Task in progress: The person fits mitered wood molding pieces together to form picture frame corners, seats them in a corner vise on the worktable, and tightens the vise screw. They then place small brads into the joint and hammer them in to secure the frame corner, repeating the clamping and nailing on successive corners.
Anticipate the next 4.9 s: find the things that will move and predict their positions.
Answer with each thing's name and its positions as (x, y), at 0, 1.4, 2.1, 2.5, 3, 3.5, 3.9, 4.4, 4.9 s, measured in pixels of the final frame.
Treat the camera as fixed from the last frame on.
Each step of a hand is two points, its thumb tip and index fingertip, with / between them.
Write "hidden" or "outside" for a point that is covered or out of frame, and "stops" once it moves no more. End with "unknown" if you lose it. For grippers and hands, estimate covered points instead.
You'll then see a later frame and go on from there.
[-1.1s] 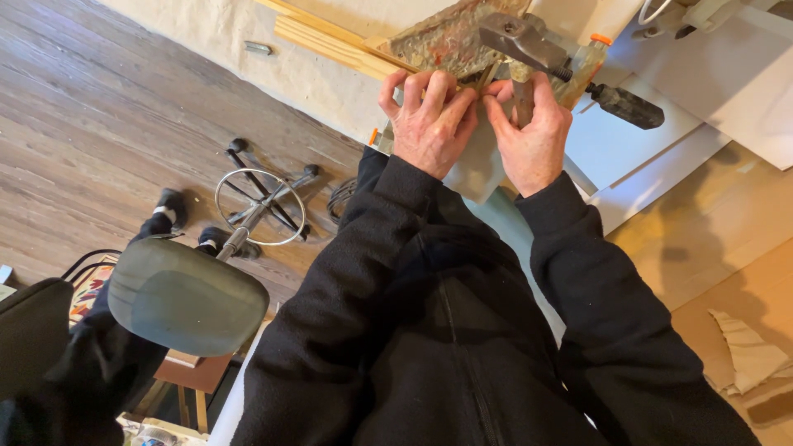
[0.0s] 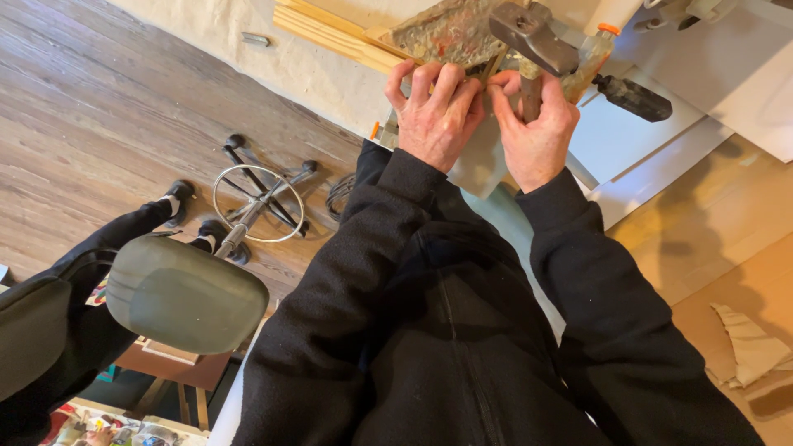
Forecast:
wooden-handled hammer: (530, 69) (552, 88) (556, 176) (543, 158) (516, 132) (512, 127) (531, 130) (575, 167) (537, 167)
left hand: (477, 96)/(472, 82) (481, 97)/(477, 87) (479, 93)/(479, 84) (477, 93)/(476, 85) (474, 96)/(472, 83) (471, 92)/(469, 83) (469, 93)/(469, 86) (473, 90)/(490, 2) (475, 76)/outside
right hand: (495, 88)/(512, 84) (528, 106)/(539, 97) (544, 202)/(561, 168) (536, 192)/(550, 157) (516, 170)/(530, 126) (511, 167)/(526, 130) (527, 168)/(540, 131) (557, 214)/(570, 176) (540, 237)/(543, 213)

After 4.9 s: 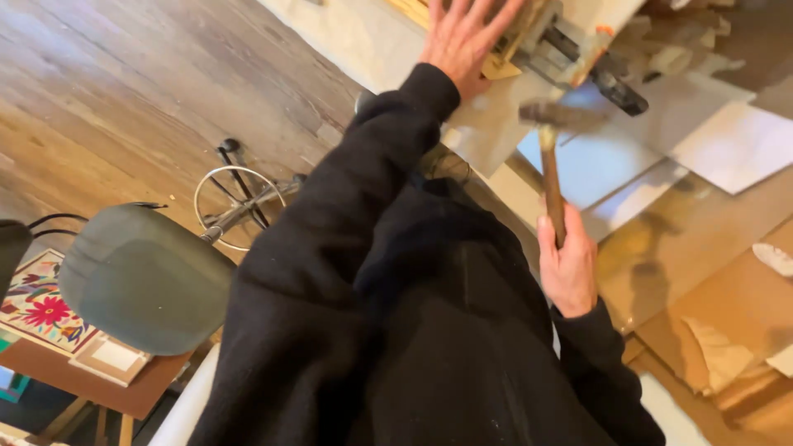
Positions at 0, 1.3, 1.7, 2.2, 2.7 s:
wooden-handled hammer: (549, 154) (534, 101) (555, 95) (559, 110) (569, 121)
left hand: (500, 73)/outside (490, 72)/outside (493, 74)/outside (502, 70)/outside (487, 99)/(521, 32)
right hand: (543, 218)/(548, 199) (533, 169)/(545, 146) (542, 167)/(547, 149) (541, 172)/(550, 149) (553, 190)/(558, 170)

